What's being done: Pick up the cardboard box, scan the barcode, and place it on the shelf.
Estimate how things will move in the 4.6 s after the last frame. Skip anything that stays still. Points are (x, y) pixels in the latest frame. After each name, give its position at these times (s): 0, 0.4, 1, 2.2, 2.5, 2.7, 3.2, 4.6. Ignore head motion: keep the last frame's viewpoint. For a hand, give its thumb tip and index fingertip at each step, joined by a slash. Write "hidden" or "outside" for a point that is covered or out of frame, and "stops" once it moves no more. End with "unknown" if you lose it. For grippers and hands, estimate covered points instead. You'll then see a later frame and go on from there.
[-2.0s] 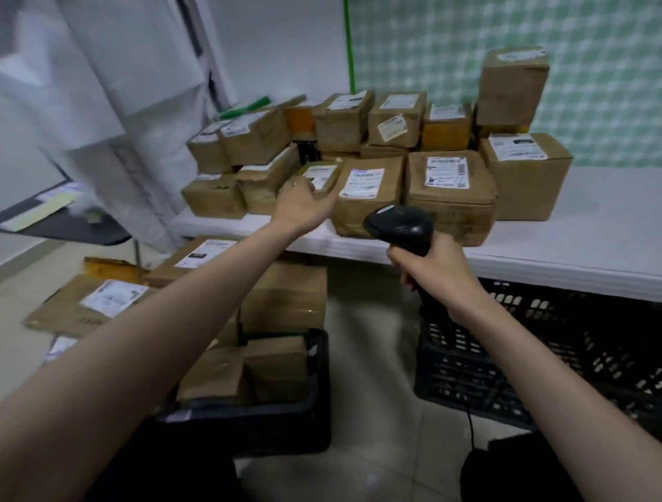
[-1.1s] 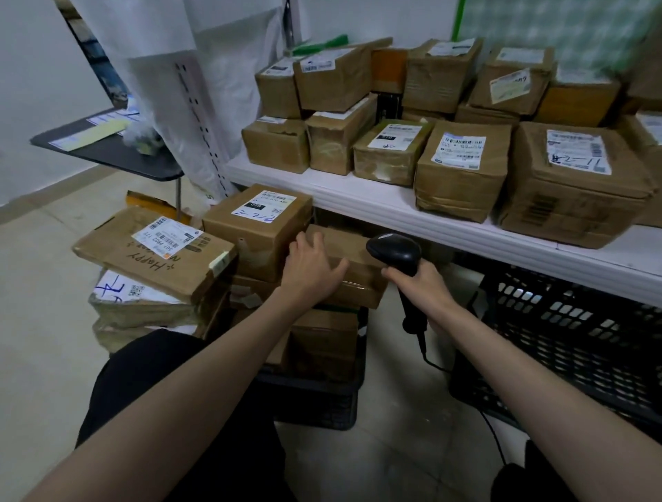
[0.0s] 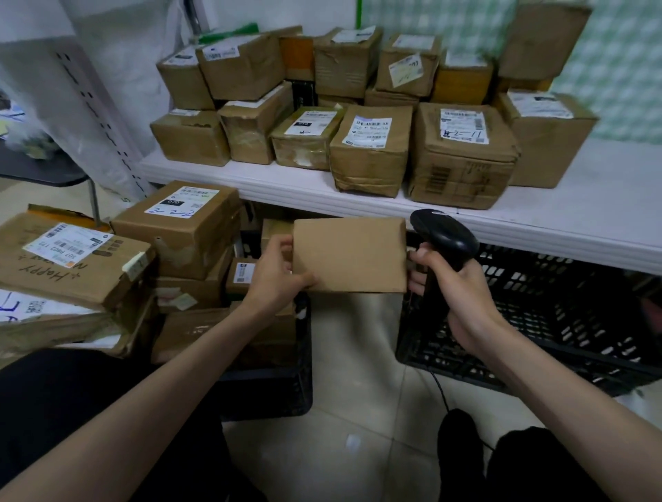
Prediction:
black barcode scanner: (443, 248) (455, 250) (453, 254) (429, 254) (411, 274) (407, 273) (425, 237) (626, 141)
cardboard box with yellow tape: (349, 255) (361, 253) (362, 259) (336, 227) (335, 230) (337, 230) (352, 208) (481, 84)
left hand: (318, 274)/(294, 239) (310, 234)/(305, 227) (329, 238)/(311, 230) (301, 235)/(288, 215) (301, 237)/(284, 214) (305, 238)/(286, 210) (318, 217)/(304, 197) (528, 80)/(412, 88)
right hand: (417, 253)/(412, 251) (431, 246)/(427, 236) (429, 257)/(428, 245) (427, 279)/(433, 265) (406, 295)/(401, 267) (404, 290)/(398, 267) (417, 270)/(417, 234) (568, 174)/(626, 163)

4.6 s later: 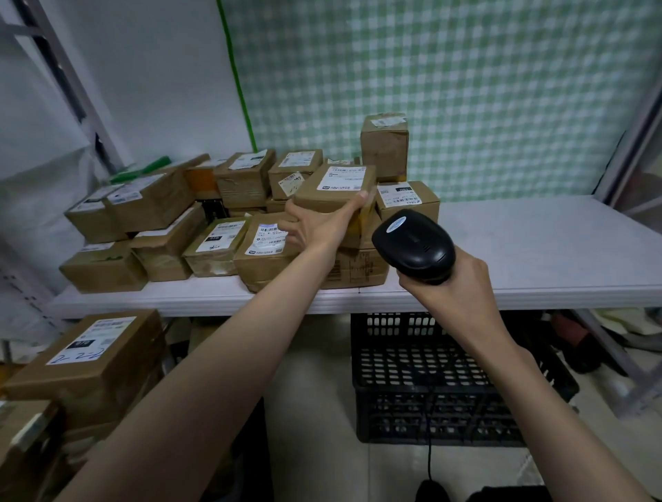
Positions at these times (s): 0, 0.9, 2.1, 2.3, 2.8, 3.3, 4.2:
black barcode scanner: (416, 248) (326, 296) (186, 329) (184, 331) (172, 344) (209, 323) (277, 325)
cardboard box with yellow tape: (337, 199) (353, 196) stops
cardboard box marked 2-2-2: (91, 367) (91, 367) (97, 357) (94, 352) (108, 330) (122, 314) (198, 318)
left hand: (366, 195)/(290, 205) (265, 273)/(236, 245) (122, 357)/(54, 345) (116, 352)/(43, 339) (136, 343)/(56, 326) (128, 336)/(98, 329) (203, 353)/(164, 314)
right hand: (394, 272)/(416, 267) (317, 323)/(326, 313) (180, 354)/(184, 343) (177, 356)/(181, 348) (138, 356)/(150, 336) (179, 344)/(188, 318) (251, 337)/(253, 345)

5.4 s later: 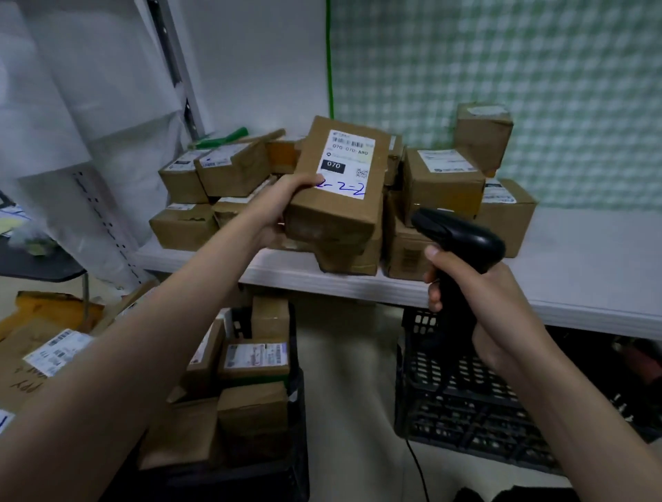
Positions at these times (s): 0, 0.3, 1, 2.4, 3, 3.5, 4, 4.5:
black barcode scanner: (458, 254) (461, 247) (356, 297) (283, 324) (289, 321) (299, 318) (296, 325) (318, 309)
cardboard box marked 2-2-2: (339, 181) (357, 191) stops
small cardboard box marked 4-3-37 in red: (205, 354) (205, 354) (205, 354) (188, 350) (190, 314) (214, 297) (230, 325) (255, 310)
left hand: (325, 181)/(320, 190) (349, 175)/(340, 189) (258, 238)/(237, 247) (220, 349)/(148, 338) (223, 323)/(148, 311) (242, 315)/(165, 297) (245, 320)/(185, 323) (263, 322)/(240, 315)
right hand: (427, 250)/(423, 255) (429, 244)/(427, 257) (333, 307)/(334, 314) (266, 340)/(267, 340) (271, 337)/(272, 337) (277, 330)/(279, 324) (269, 333)/(277, 319) (291, 321)/(296, 305)

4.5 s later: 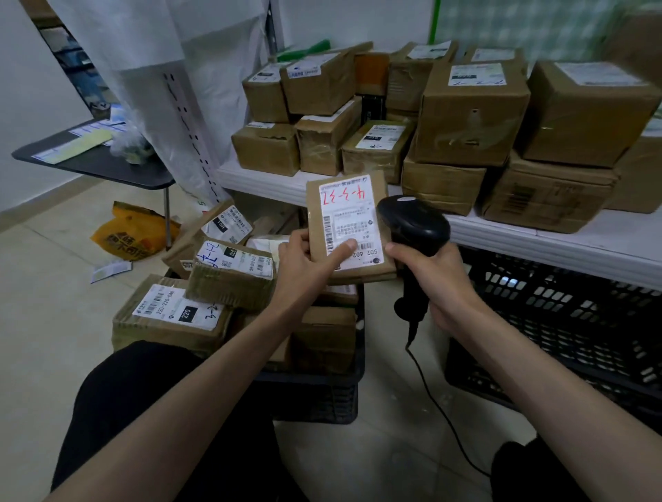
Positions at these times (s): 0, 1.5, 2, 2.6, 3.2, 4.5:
black barcode scanner: (416, 234) (463, 257) (480, 216) (508, 197) (467, 206) (408, 245)
small cardboard box marked 4-3-37 in red: (350, 227) (366, 202) (353, 101) (392, 93) (386, 104) (387, 105)
flat cardboard box printed Happy: (147, 261) (147, 261) (147, 261) (147, 261) (147, 261) (291, 253)
left hand: (358, 240)/(325, 234) (357, 235)/(329, 214) (334, 132)/(329, 139) (373, 78)/(364, 106) (363, 85)/(346, 111) (296, 257)/(283, 260)
right hand: (385, 244)/(392, 227) (436, 276)/(439, 279) (446, 227)/(447, 233) (471, 208)/(472, 213) (437, 219)/(441, 228) (387, 261)/(390, 263)

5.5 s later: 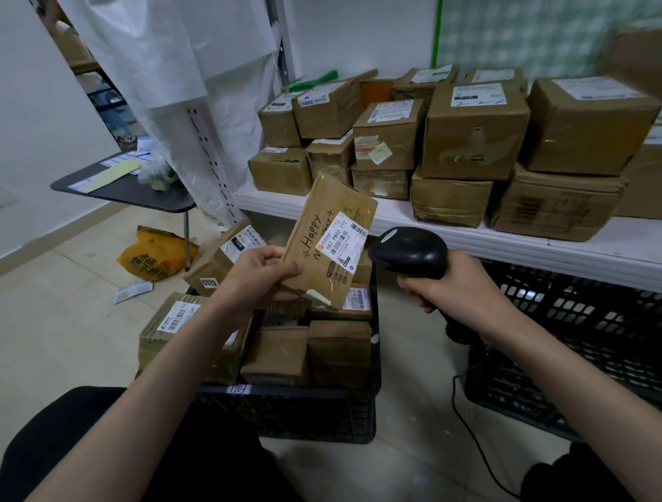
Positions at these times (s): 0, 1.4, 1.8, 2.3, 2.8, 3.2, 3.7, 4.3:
black barcode scanner: (413, 257) (446, 247) (486, 221) outside outside outside outside outside
flat cardboard box printed Happy: (329, 240) (371, 225) (370, 168) (597, 32) outside (578, 25) (576, 42) (588, 50)
left hand: (301, 267)/(299, 262) (336, 257)/(333, 247) (333, 212)/(334, 201) (525, 90)/(526, 86) (565, 11)/(559, 15) (547, 43)/(544, 43) (547, 44)/(551, 47) (564, 47)/(528, 52)
right hand: (400, 280)/(408, 284) (437, 269)/(443, 256) (471, 249)/(485, 248) outside outside outside outside (639, 188)/outside

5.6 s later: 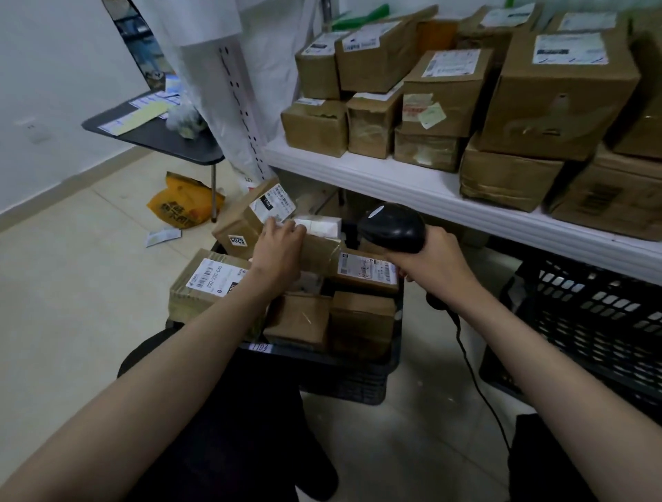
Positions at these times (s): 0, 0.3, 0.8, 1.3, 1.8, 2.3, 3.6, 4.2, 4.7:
black barcode scanner: (395, 232) (434, 226) (461, 242) (466, 219) (477, 226) (505, 231) (607, 214) outside outside
small taped box marked 2-1-7: (312, 244) (349, 242) (391, 240) (396, 250) (410, 288) (397, 234) (407, 174) outside outside
left hand: (298, 271)/(299, 230) (333, 277)/(336, 220) (377, 283)/(374, 217) (393, 280)/(369, 243) (397, 293)/(399, 282) (399, 248)/(370, 226) (409, 183)/(370, 177) outside outside
right hand: (383, 250)/(390, 249) (406, 227)/(410, 222) (427, 237)/(438, 226) (440, 248)/(451, 216) (456, 265)/(459, 218) (469, 239)/(474, 240) (560, 220)/(552, 224) outside outside

